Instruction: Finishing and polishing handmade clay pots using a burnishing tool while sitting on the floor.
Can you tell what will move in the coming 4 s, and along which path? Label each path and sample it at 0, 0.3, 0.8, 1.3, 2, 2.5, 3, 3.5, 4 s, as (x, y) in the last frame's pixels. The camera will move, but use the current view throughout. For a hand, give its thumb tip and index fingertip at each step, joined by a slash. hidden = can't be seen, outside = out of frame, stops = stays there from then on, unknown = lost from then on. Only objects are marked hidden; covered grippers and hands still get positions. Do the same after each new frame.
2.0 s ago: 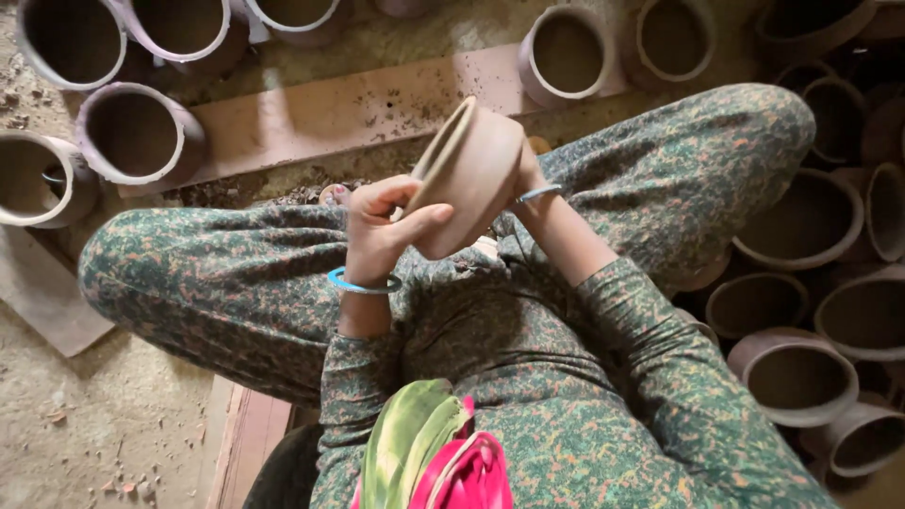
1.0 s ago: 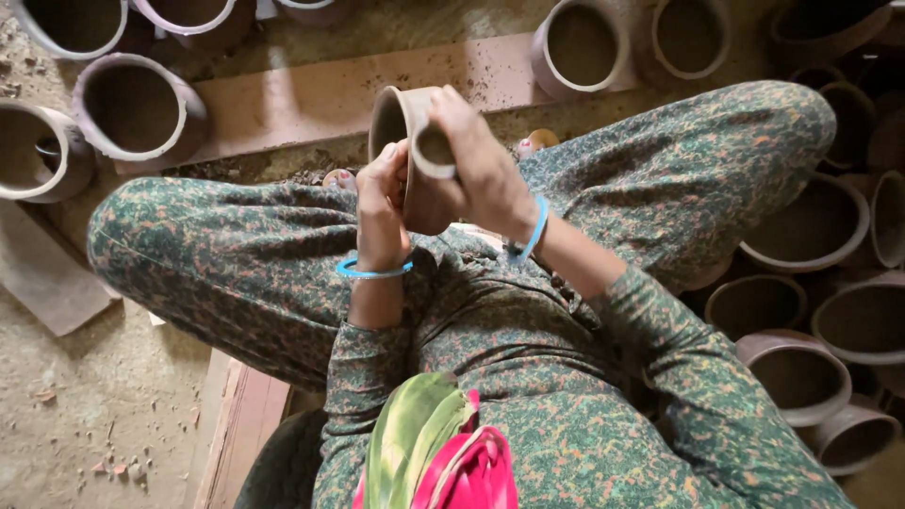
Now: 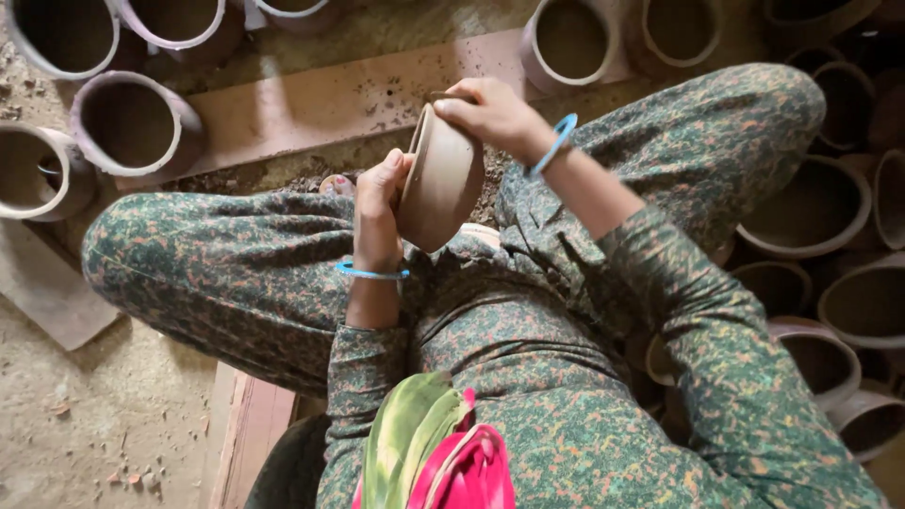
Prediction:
brown clay pot: (440, 175) (406, 159) (421, 169) (444, 136) (406, 122) (398, 134) (411, 120) (412, 129) (428, 145)
metal ring scraping tool: (447, 99) (423, 212) (445, 124) (476, 106) (535, 72) (396, 116) (540, 123) (511, 136) (504, 143)
left hand: (389, 153)/(430, 158) (353, 141)/(395, 135) (399, 152)/(419, 181) (375, 159)/(390, 177) (329, 153)/(341, 122) (328, 148)/(360, 142) (319, 147)/(355, 115) (338, 154)/(357, 122) (332, 148)/(364, 121)
right hand: (440, 109)/(444, 110) (422, 221)/(423, 171) (442, 135)/(443, 93) (497, 92)/(487, 107) (529, 87)/(535, 36) (375, 150)/(396, 72) (533, 142)/(534, 101) (494, 158)/(527, 104) (487, 164)/(506, 102)

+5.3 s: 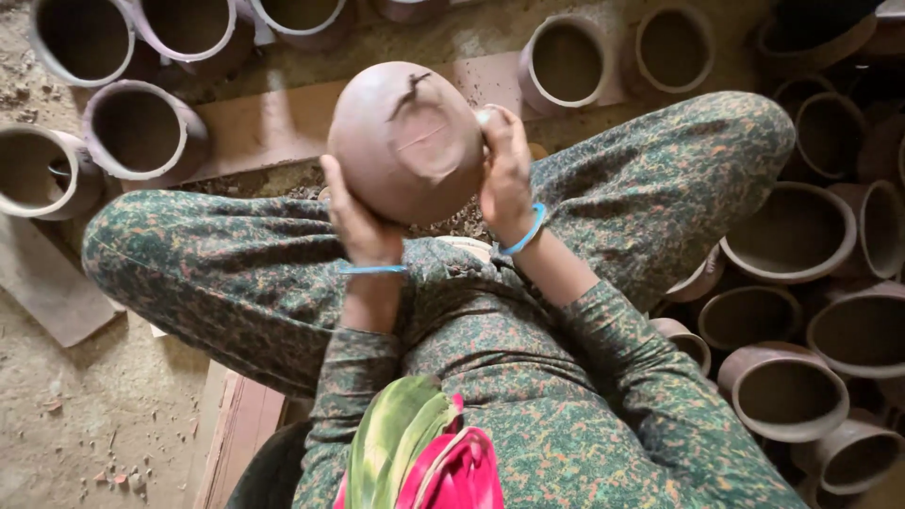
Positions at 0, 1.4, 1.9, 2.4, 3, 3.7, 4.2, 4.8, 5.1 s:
brown clay pot: (406, 141) (435, 190) (436, 130) (382, 141) (405, 166) (433, 194) (450, 182) (402, 148) (412, 158)
metal ring scraping tool: (484, 120) (510, 61) (519, 97) (529, 132) (473, 158) (440, 204) (492, 96) (522, 100) (522, 117)
left hand: (318, 163)/(351, 135) (351, 152)/(385, 144) (348, 174)/(374, 140) (321, 170)/(342, 138) (314, 165)/(344, 136) (369, 138)/(398, 142) (371, 123)/(375, 149) (336, 116)/(364, 128) (346, 175)/(374, 177)
right hand: (507, 118)/(488, 114) (497, 83)/(488, 52) (521, 88)/(483, 80) (499, 139)/(541, 98) (464, 179)/(473, 118) (453, 230)/(405, 187) (483, 108)/(470, 80) (536, 106)/(531, 66) (517, 150)/(513, 70)

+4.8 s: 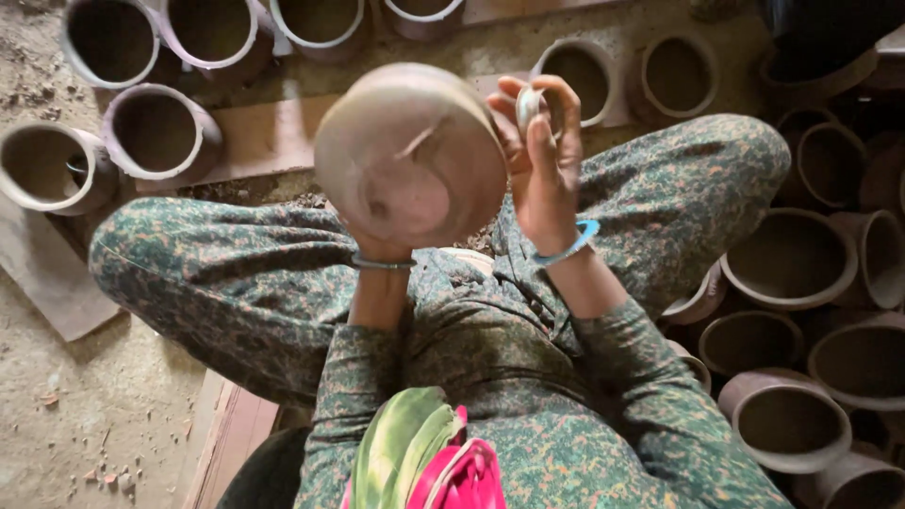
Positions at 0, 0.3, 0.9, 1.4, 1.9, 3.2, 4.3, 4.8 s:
brown clay pot: (410, 156) (419, 166) (426, 171) (424, 171) (425, 170) (430, 167) (426, 174) (425, 160)
metal ring scraping tool: (532, 113) (531, 129) (508, 156) (477, 181) (539, 133) (523, 146) (461, 182) (537, 100)
left hand: (347, 122)/(374, 134) (354, 180)/(381, 183) (335, 142)/(372, 132) (337, 160)/(378, 139) (333, 158)/(375, 137) (335, 169)/(372, 142) (341, 145)/(379, 138) (329, 148)/(370, 128)
right hand: (545, 119)/(541, 81) (526, 161)/(524, 85) (497, 199)/(495, 122) (462, 221)/(454, 158) (531, 164)/(531, 95) (496, 184)/(500, 120) (449, 215)/(447, 149) (510, 127)/(532, 78)

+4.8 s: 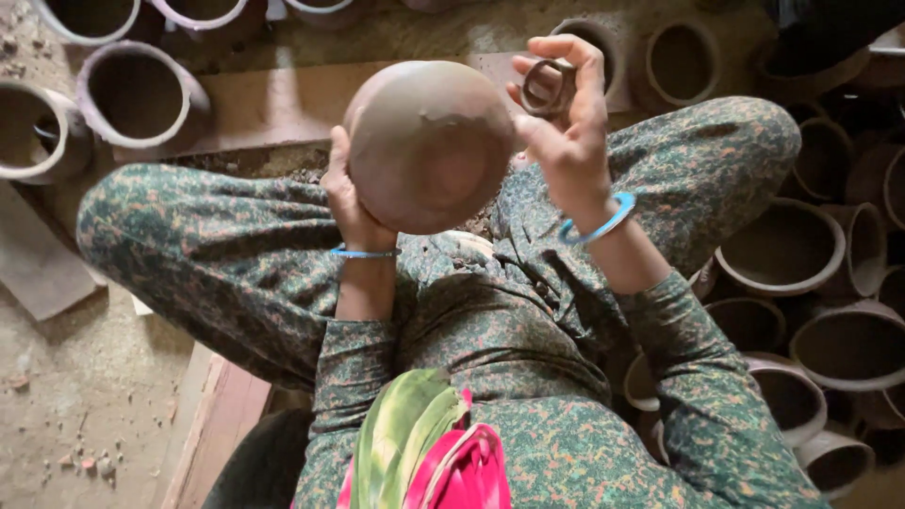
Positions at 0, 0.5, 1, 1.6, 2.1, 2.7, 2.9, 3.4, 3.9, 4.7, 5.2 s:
brown clay pot: (427, 147) (410, 142) (394, 129) (413, 141) (399, 131) (393, 137) (378, 123) (370, 123) (385, 122) (401, 129) (408, 147)
metal ring scraping tool: (547, 86) (469, 77) (424, 209) (476, 67) (422, 221) (473, 128) (466, 142) (413, 105) (475, 158) (442, 201) (423, 112)
left hand: (329, 133)/(371, 113) (319, 141)/(360, 128) (305, 141)/(345, 118) (330, 141)/(367, 150) (311, 137)/(350, 122) (303, 150)/(338, 123) (285, 151)/(320, 117) (294, 149)/(337, 131) (294, 142)/(327, 109) (316, 136)/(351, 124) (337, 132)/(369, 125)
right hand: (518, 113)/(543, 63) (448, 92)/(467, 57) (413, 233)/(420, 175) (473, 70)/(468, 64) (425, 240)/(415, 194) (466, 121)/(461, 128) (469, 136)/(461, 148) (386, 136)/(417, 78) (469, 182)/(475, 130) (442, 222)/(430, 173) (411, 150)/(405, 77)

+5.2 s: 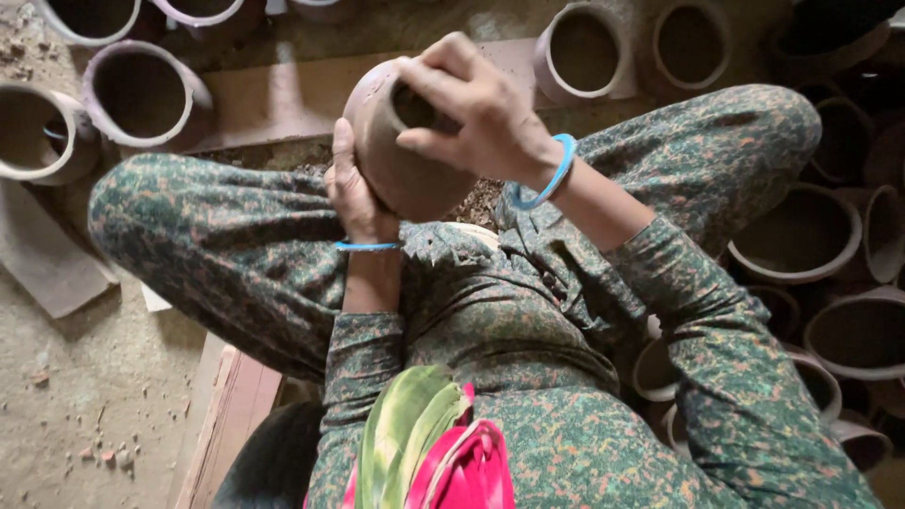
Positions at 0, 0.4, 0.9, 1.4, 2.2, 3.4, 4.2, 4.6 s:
brown clay pot: (407, 141) (381, 125) (446, 124) (408, 142) (414, 142) (424, 137) (400, 133) (403, 142)
metal ring scraping tool: (419, 106) (456, 160) (525, 96) (425, 192) hidden hidden hidden (449, 61)
left hand: (334, 129)/(367, 121) (289, 139)/(325, 110) (378, 190)/(392, 202) (350, 129)/(373, 114) (372, 153)/(390, 146) (384, 162)/(402, 173) (320, 134)/(350, 111) (358, 154)/(373, 142)
right hand: (408, 146)/(398, 71) (441, 185)/(466, 130) (548, 81)/(526, 91) (411, 211)/(418, 158) (457, 74)/(455, 36) (464, 90)/(445, 109) (404, 219)/(383, 192) (450, 69)/(455, 35)

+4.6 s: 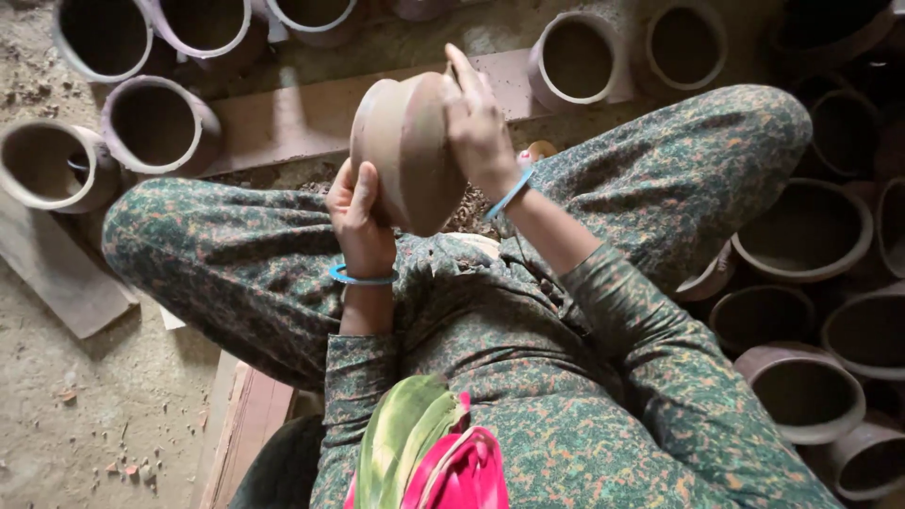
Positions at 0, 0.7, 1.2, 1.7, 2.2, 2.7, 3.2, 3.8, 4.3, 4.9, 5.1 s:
brown clay pot: (407, 153) (402, 146) (416, 155) (420, 157) (407, 142) (410, 154) (386, 136) (395, 150) (386, 135) (404, 148) (393, 155)
metal ring scraping tool: (451, 73) hidden hidden (462, 76) hidden hidden hidden (428, 82) (400, 207) (454, 66) (407, 99)
left hand: (363, 166)/(378, 154) (348, 162)/(368, 156) (377, 172)/(387, 172) (379, 158)/(393, 154) (341, 150)/(368, 131) (364, 175)/(376, 160) (352, 163)/(365, 148) (344, 171)/(357, 154) (324, 162)/(348, 142) (354, 175)/(365, 159) (360, 173)/(368, 157)
right hand: (452, 81)/(456, 48) (392, 221)/(357, 202) (467, 87)/(460, 72) (460, 72)/(449, 51) (399, 222)/(374, 197) (460, 78)/(457, 64) (387, 183)/(386, 129) (407, 94)/(431, 61) (387, 237)/(394, 172) (451, 65)/(445, 70) (385, 118)/(404, 72)

